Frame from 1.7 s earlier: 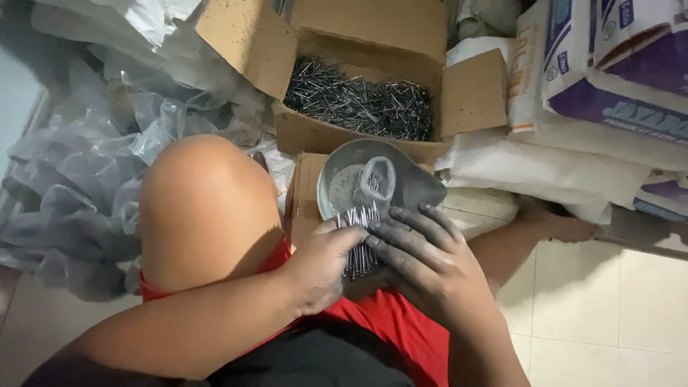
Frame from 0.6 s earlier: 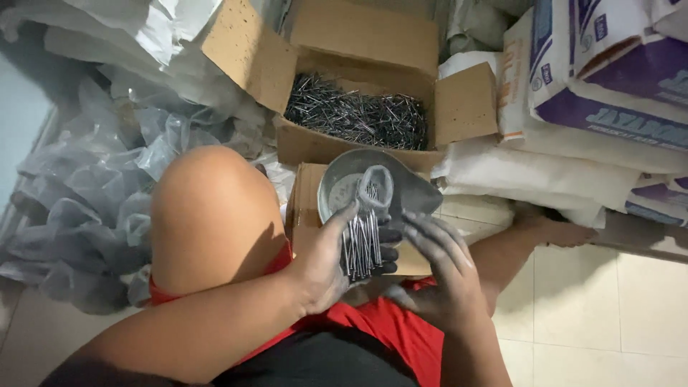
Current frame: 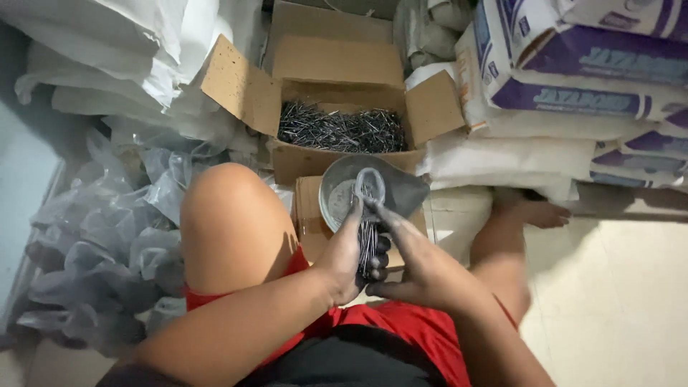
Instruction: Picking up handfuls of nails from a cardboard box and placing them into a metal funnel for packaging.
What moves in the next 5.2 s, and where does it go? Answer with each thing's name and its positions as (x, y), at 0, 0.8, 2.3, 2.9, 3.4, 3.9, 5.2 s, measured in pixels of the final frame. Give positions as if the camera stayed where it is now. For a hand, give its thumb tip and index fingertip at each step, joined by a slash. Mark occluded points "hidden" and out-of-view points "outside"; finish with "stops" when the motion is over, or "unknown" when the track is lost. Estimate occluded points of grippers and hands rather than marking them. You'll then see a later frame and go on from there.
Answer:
first bunch of steel nails: (367, 247) (353, 251) (338, 184) (328, 186) (337, 193) (328, 181) (347, 190)
left hand: (354, 196)/(381, 234) (349, 197)/(368, 234) (346, 193)/(337, 200) (335, 190)/(329, 185) (343, 198)/(333, 201) (339, 186)/(331, 189) (356, 196)/(348, 202)
right hand: (370, 293)/(376, 208) (349, 291)/(358, 233) (353, 185)/(355, 186) (364, 191)/(371, 180) (359, 214)/(358, 210) (366, 200)/(371, 188) (356, 188)/(354, 187)

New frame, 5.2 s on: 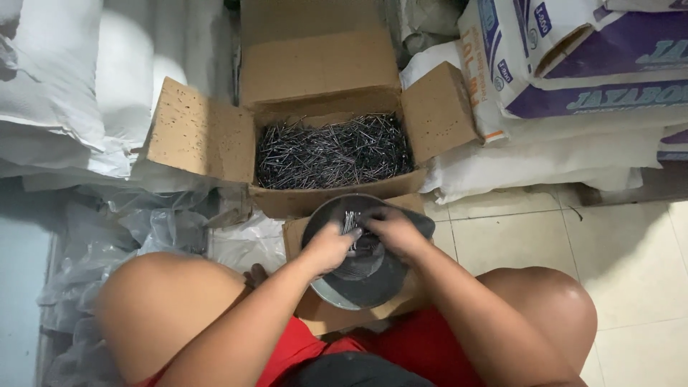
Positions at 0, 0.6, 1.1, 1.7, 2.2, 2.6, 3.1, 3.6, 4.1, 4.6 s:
first bunch of steel nails: (350, 226) (329, 216) (335, 214) (349, 215) (350, 217) (331, 212) (343, 220) (344, 213) (358, 216) (338, 208)
left hand: (361, 235)/(354, 238) (342, 220)/(334, 217) (347, 216)/(340, 216) (350, 216)/(360, 220) (363, 224)/(359, 217) (341, 215)/(339, 215) (349, 226)/(343, 227) (349, 219)/(351, 223) (357, 223)/(359, 219) (349, 215)/(342, 207)
right hand: (361, 223)/(360, 216) (373, 215)/(378, 206) (368, 226)/(372, 214) (363, 212)/(365, 207) (364, 216)/(365, 209) (371, 210)/(382, 201) (368, 237)/(372, 223) (375, 208)/(383, 201) (365, 218)/(365, 211) (377, 203)/(385, 199)

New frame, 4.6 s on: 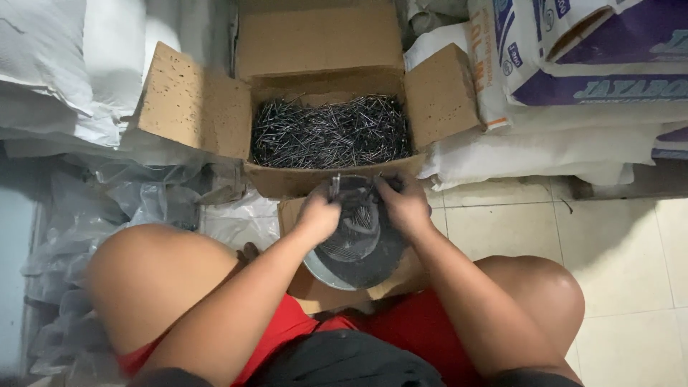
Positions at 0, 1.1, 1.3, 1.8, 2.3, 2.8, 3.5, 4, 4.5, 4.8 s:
first bunch of steel nails: (335, 189) (352, 192) (355, 192) (344, 190) (329, 182) (345, 187) (352, 194) (329, 190) (344, 191) (348, 189)
left hand: (346, 196)/(339, 188) (361, 193)/(357, 198) (362, 198)/(357, 195) (349, 198)/(344, 183) (336, 188)/(330, 186) (352, 193)/(345, 185) (357, 202)/(350, 185) (340, 192)/(333, 186) (356, 193)/(354, 189) (357, 193)/(356, 187)
right hand: (376, 185)/(384, 182) (362, 195)/(363, 189) (360, 195)/(362, 191) (371, 186)/(377, 185) (364, 216)/(367, 200) (369, 184)/(375, 181) (359, 196)/(362, 188) (371, 179)/(386, 174) (372, 198)/(376, 193) (370, 183)/(377, 180)

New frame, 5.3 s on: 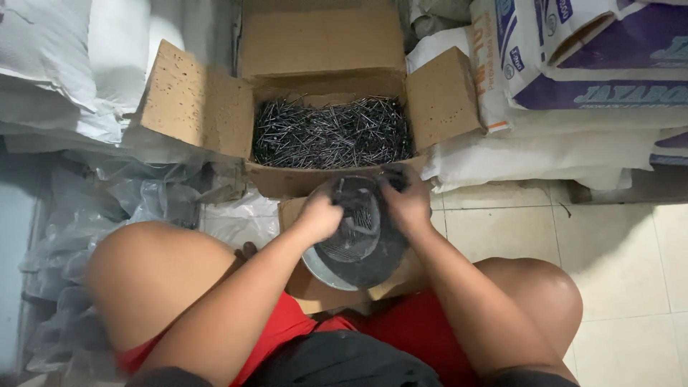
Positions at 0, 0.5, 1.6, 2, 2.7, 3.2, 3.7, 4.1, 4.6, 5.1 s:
first bunch of steel nails: (340, 190) (335, 195) (353, 205) (356, 204) (334, 196) (350, 197) hidden hidden hidden hidden
left hand: (343, 203)/(341, 190) (343, 190)/(345, 191) (349, 211)/(350, 217) (347, 212)/(349, 216) (342, 192)/(338, 186) (359, 208)/(347, 184) (344, 196)/(330, 186) (350, 218)/(338, 214) (344, 220)/(336, 218) (352, 218)/(343, 213)
right hand: (372, 178)/(388, 171) (366, 208)/(368, 197) (361, 192)/(364, 188) (364, 189)/(369, 180) (367, 208)/(363, 195) (359, 200)/(359, 191) (367, 203)/(374, 191) (376, 218)/(386, 212) (372, 210)/(380, 199) (386, 209)/(388, 195)

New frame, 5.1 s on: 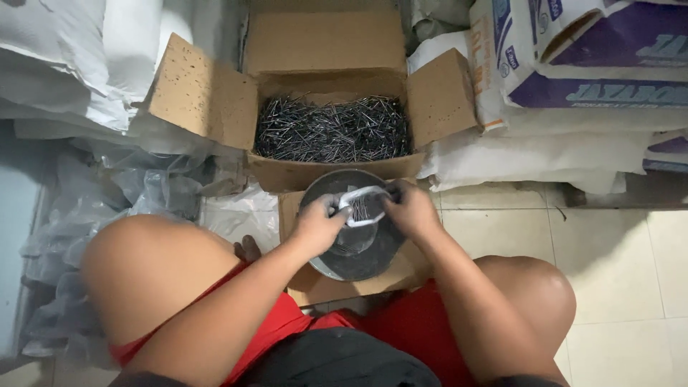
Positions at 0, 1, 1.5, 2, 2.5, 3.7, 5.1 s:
small clear plastic bag: (361, 212) (352, 215) (347, 212) (354, 214) (364, 221) (354, 231) (354, 231)
second bunch of steel nails: hidden hidden hidden (336, 138) (335, 145) (350, 122) (347, 163)
left hand: (351, 210)/(343, 207) (337, 227)/(325, 218) (333, 248)/(330, 245) (336, 243)/(338, 246) (348, 239)/(346, 241) (331, 100)/(350, 123) (344, 131)/(356, 141)
right hand: (385, 204)/(387, 191) (394, 192)/(401, 175) (350, 141)/(358, 122) (341, 150)/(329, 141) (338, 144)/(337, 142) (357, 120)/(353, 113) (351, 195)/(340, 161)

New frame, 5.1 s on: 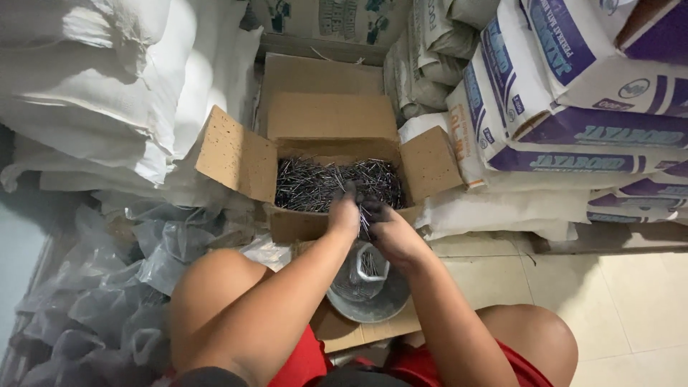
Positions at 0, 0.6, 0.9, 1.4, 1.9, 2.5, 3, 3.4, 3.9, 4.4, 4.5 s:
second bunch of steel nails: (359, 209) (360, 211) (356, 213) (347, 213) (349, 219) (358, 223) (364, 232) (363, 233) (357, 238) stops
left hand: (354, 183)/(363, 191) (360, 185)/(347, 191) (348, 192)/(351, 193) (332, 184)/(340, 192) (329, 181)/(344, 194) (345, 194)/(361, 197) (365, 193)/(374, 228) (358, 197)/(368, 231) (352, 195)/(373, 227) (348, 199)/(359, 234) (350, 197)/(359, 235)
right hand: (367, 235)/(354, 207) (363, 232)/(372, 213) (363, 234)/(363, 218) (359, 236)/(353, 218) (356, 259)/(349, 228) (372, 252)/(368, 255) (396, 212)/(386, 202) (378, 218)/(368, 213) (353, 274)/(364, 213) (354, 286)/(362, 219) (353, 284)/(363, 219)

